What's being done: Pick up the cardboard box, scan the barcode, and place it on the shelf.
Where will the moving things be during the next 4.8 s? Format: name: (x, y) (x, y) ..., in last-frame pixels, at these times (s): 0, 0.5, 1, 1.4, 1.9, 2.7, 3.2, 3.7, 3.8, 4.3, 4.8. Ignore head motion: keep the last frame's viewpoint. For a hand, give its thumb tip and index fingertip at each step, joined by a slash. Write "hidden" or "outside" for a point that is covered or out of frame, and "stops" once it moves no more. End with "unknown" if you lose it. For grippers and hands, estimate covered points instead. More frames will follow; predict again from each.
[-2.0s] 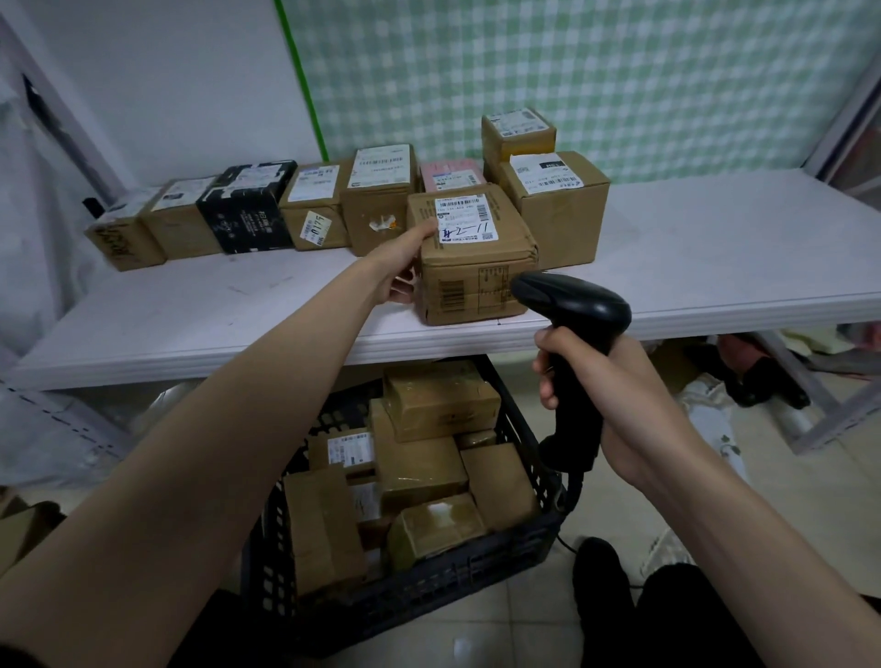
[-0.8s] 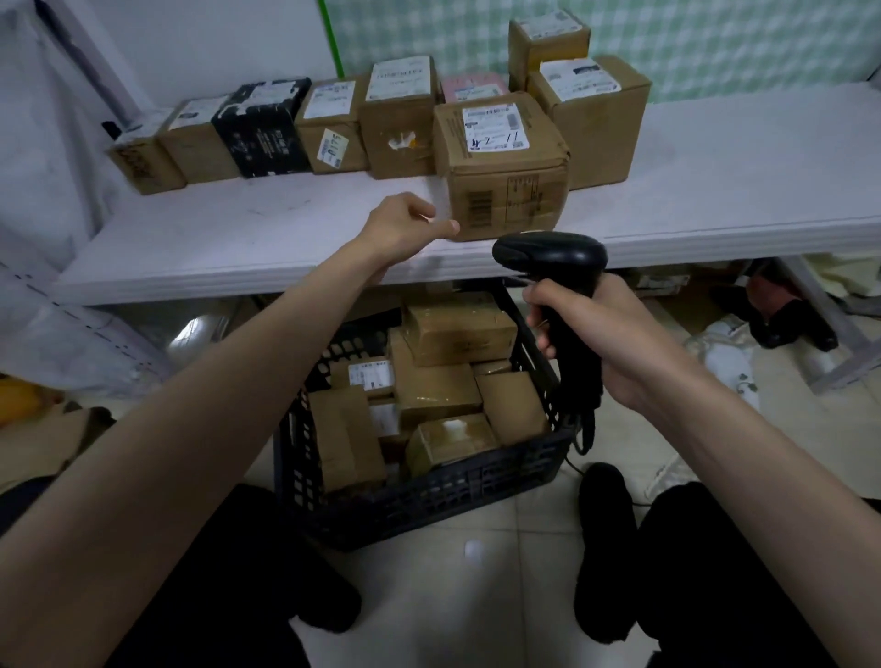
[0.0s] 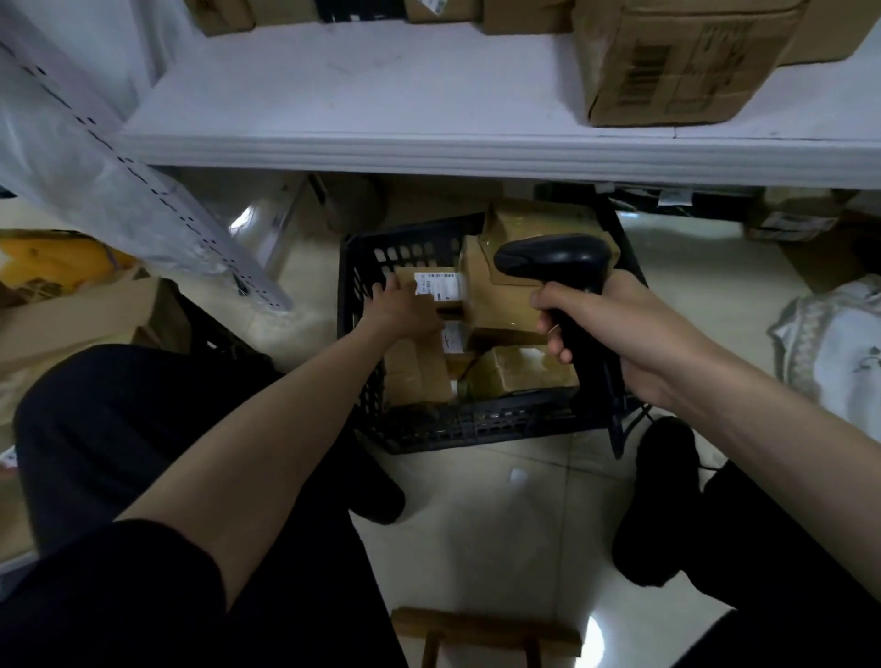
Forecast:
black handheld barcode scanner: (573, 295) (582, 290) (607, 272) (612, 286) (599, 286) (624, 310) (646, 338) (682, 304) (688, 299) (687, 288) (740, 174)
cardboard box with blue-cornered label: (414, 361) (416, 363) (401, 320) (428, 319) (438, 325) (463, 295) (482, 253) (508, 203) (507, 201) (499, 192) (481, 14)
left hand: (443, 323)/(414, 279) (463, 311)/(401, 272) (440, 271)/(385, 220) (419, 291)/(419, 299) (426, 308)/(408, 325) (429, 271)/(432, 286) (426, 241)/(437, 249) (454, 189)/(447, 193) (451, 186)/(450, 190) (443, 174)/(444, 172) outside/(431, 36)
right hand: (528, 298)/(532, 309) (536, 294)/(538, 303) (558, 278)/(559, 283) (565, 291)/(565, 298) (551, 293)/(554, 302) (573, 309)/(569, 317) (587, 334)/(586, 345) (607, 295)/(609, 325) (610, 290)/(613, 316) (613, 282)/(615, 317) (664, 170)/(651, 190)

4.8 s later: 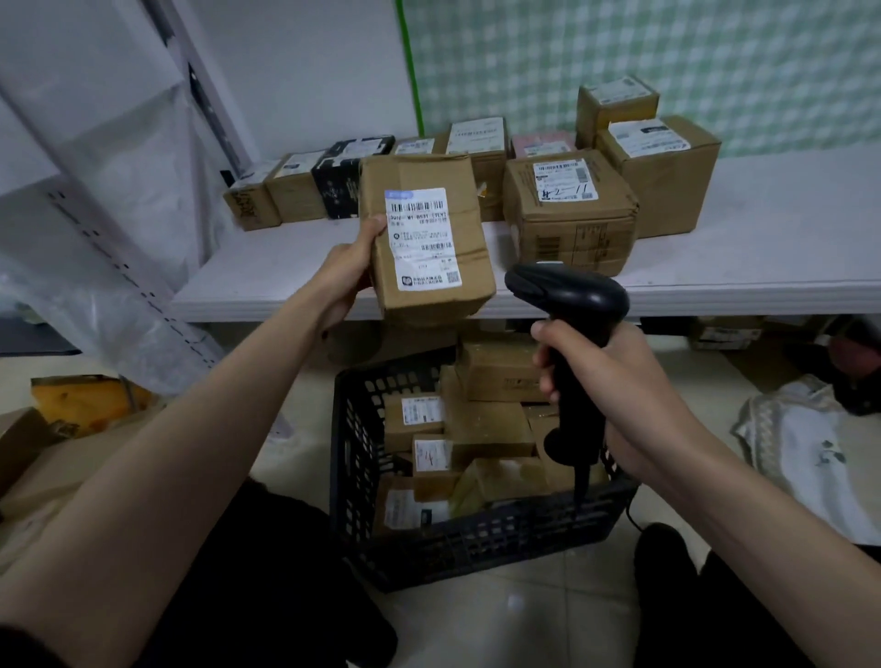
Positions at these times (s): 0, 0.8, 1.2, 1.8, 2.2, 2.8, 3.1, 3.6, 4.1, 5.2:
black handheld barcode scanner: (577, 329) (582, 291) (552, 339) (563, 383) (571, 382) (547, 389) (515, 420) (518, 421) (513, 374) (491, 347)
cardboard box with blue-cornered label: (427, 237) (456, 227) stops
yellow-taped box labeled 010: (498, 485) (498, 485) (498, 485) (500, 485) (501, 481) (423, 417) (419, 397) (416, 369) (359, 314) (361, 256)
left hand: (386, 218)/(401, 241) (432, 193)/(437, 222) (373, 285)/(362, 297) (493, 473)/(477, 451) (496, 497)/(490, 455) (406, 382)/(402, 376) (392, 363)/(394, 368) (372, 341)/(382, 354) (296, 297)/(312, 314) (334, 255)/(332, 271)
right hand: (534, 328)/(530, 340) (542, 294)/(539, 307) (514, 340)/(511, 344) (532, 389)/(533, 398) (538, 388)/(539, 397) (515, 397)/(516, 408) (493, 441)/(505, 449) (498, 445)/(511, 449) (486, 390)/(499, 402) (471, 360)/(482, 377)

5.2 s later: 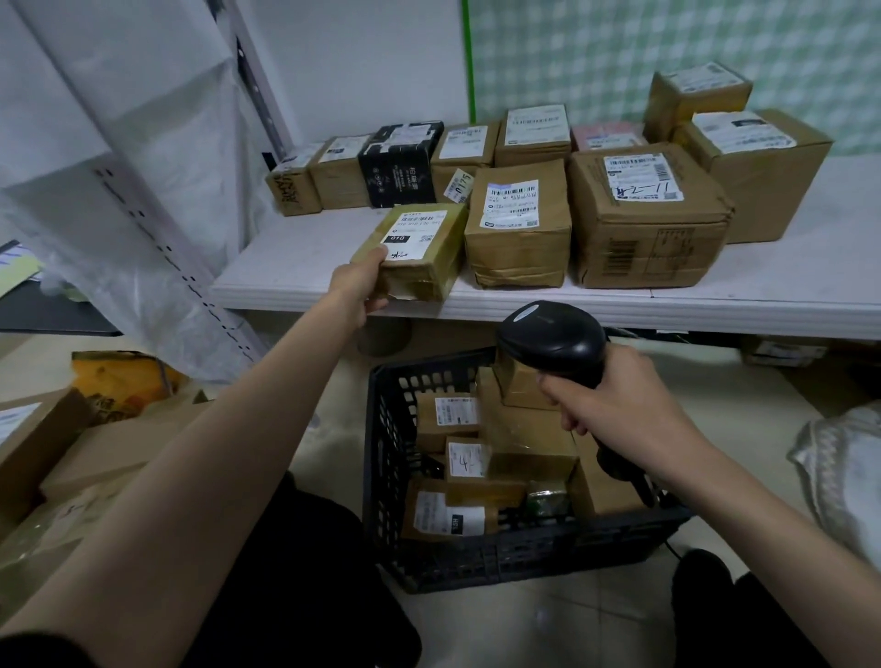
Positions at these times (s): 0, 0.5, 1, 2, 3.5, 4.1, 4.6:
black handheld barcode scanner: (566, 362) (587, 330) (573, 349) (680, 383) (672, 393) (677, 406) (688, 460)
yellow-taped box labeled 010: (412, 249) (433, 218) stops
narrow cardboard box labeled 070: (520, 381) (520, 381) (520, 381) (574, 376) (578, 414) (548, 404) (545, 407)
left hand: (383, 247)/(379, 264) (413, 210)/(410, 231) (392, 268)/(379, 297) (546, 362)/(513, 376) (554, 440)/(527, 389) (514, 407)/(489, 416) (508, 451)/(506, 442)
right hand: (541, 375)/(554, 396) (558, 342)/(564, 360) (544, 361)/(547, 370) (653, 395)/(660, 413) (648, 405)/(659, 426) (639, 412)/(640, 433) (642, 444)/(639, 456)

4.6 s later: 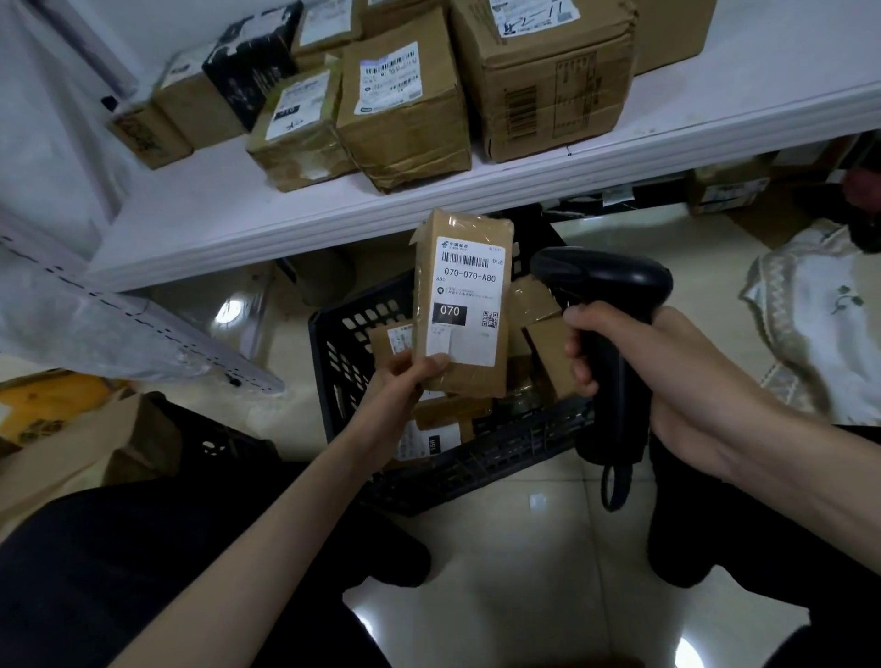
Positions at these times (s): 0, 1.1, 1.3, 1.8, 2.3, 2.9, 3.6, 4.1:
black handheld barcode scanner: (611, 317) (534, 291) (461, 233) (431, 176) (424, 162) (444, 219) (569, 238) (577, 235)
narrow cardboard box labeled 070: (463, 303) (370, 311) (159, 259) (143, 125) (195, 110) (205, 138) stops
wide cardboard box with small label: (474, 341) (474, 341) (474, 341) (474, 341) (474, 341) (474, 341) (471, 323) (468, 324)
left hand: (445, 361)/(446, 353) (359, 374)/(379, 362) (194, 327)/(228, 321) (142, 126)/(173, 159) (152, 90)/(192, 153) (229, 263)/(242, 292) (476, 352)/(459, 358) (495, 359)/(478, 329)
right hand: (563, 313)/(562, 327) (475, 300)/(475, 311) (403, 255)/(404, 267) (380, 185)/(379, 198) (381, 172)/(377, 184) (401, 232)/(402, 242) (532, 254)/(531, 261) (540, 251)/(539, 258)

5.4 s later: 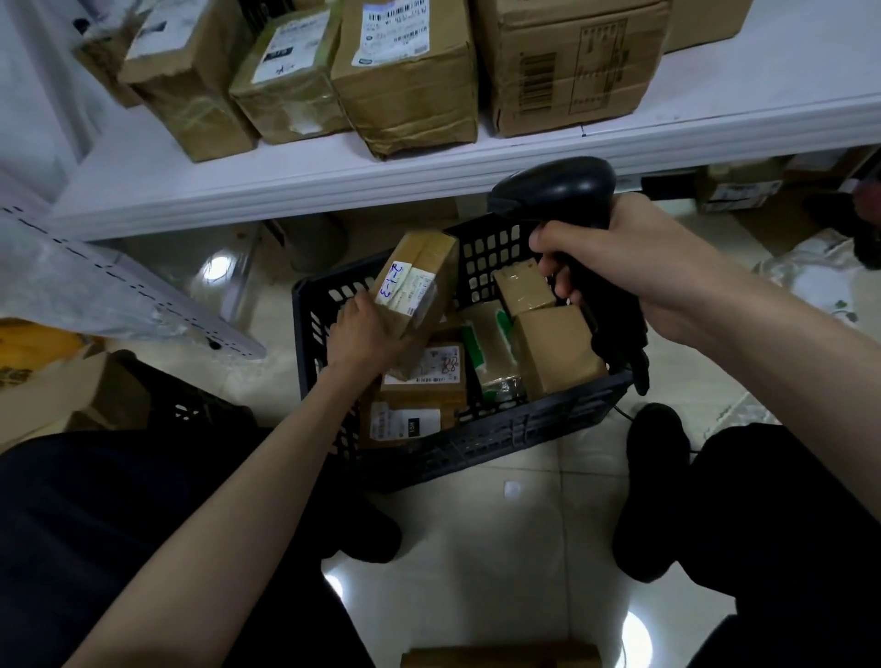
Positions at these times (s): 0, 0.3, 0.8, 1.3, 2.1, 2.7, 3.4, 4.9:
black handheld barcode scanner: (571, 220) (559, 244) (525, 304) (506, 318) (367, 224) (345, 223) (370, 241) (532, 288)
wide cardboard box with small label: (412, 300) (404, 310) (412, 318) (404, 302) (112, 246) (70, 148) (98, 111) (106, 127)
left hand: (414, 335)/(366, 296) (381, 337)/(354, 325) (373, 362)/(373, 354) (352, 354)/(361, 341) (21, 309)/(65, 304) outside/(26, 164) (154, 138)/(56, 143) (421, 379)/(387, 358)
right hand: (532, 242)/(529, 250) (521, 264)/(519, 272) (500, 342)/(525, 348) (477, 360)/(508, 357) (336, 265)/(358, 274) (314, 256)/(333, 268) (342, 272)/(370, 287) (510, 316)/(529, 329)

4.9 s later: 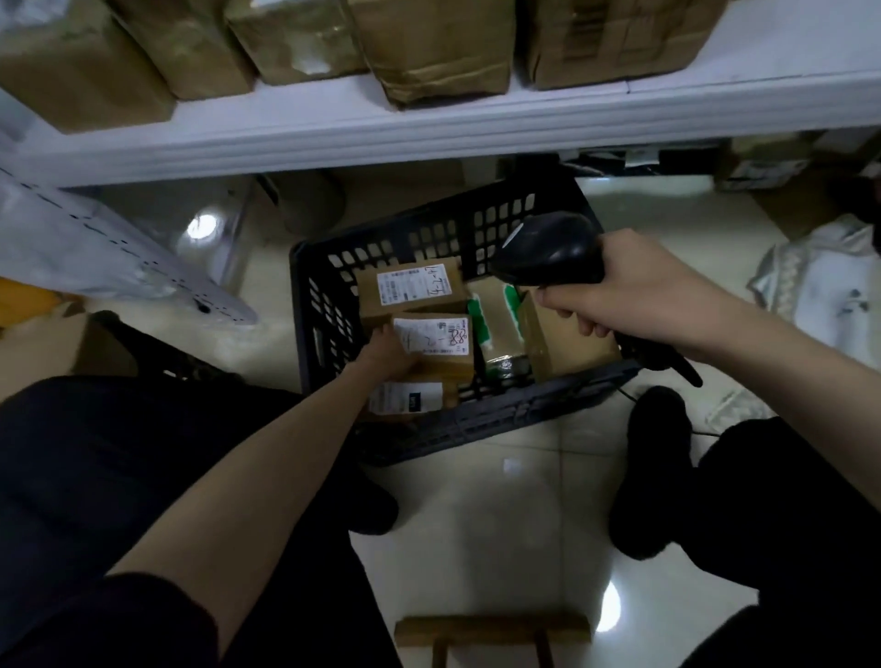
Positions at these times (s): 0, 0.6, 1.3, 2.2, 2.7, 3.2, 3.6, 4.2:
black handheld barcode scanner: (564, 263) (563, 269) (594, 199) (543, 253) (625, 121) outside outside outside
small box with red handwriting: (432, 344) (446, 375) (408, 254) (401, 242) (388, 153) outside outside outside
left hand: (422, 353)/(386, 330) (433, 388)/(403, 340) (380, 279)/(378, 288) (385, 265)/(380, 264) (368, 205)/(373, 211) outside outside outside
right hand: (538, 293)/(558, 309) (537, 298)/(559, 312) (549, 239)/(557, 264) (532, 298)/(545, 260) (583, 204)/(609, 183) outside outside outside

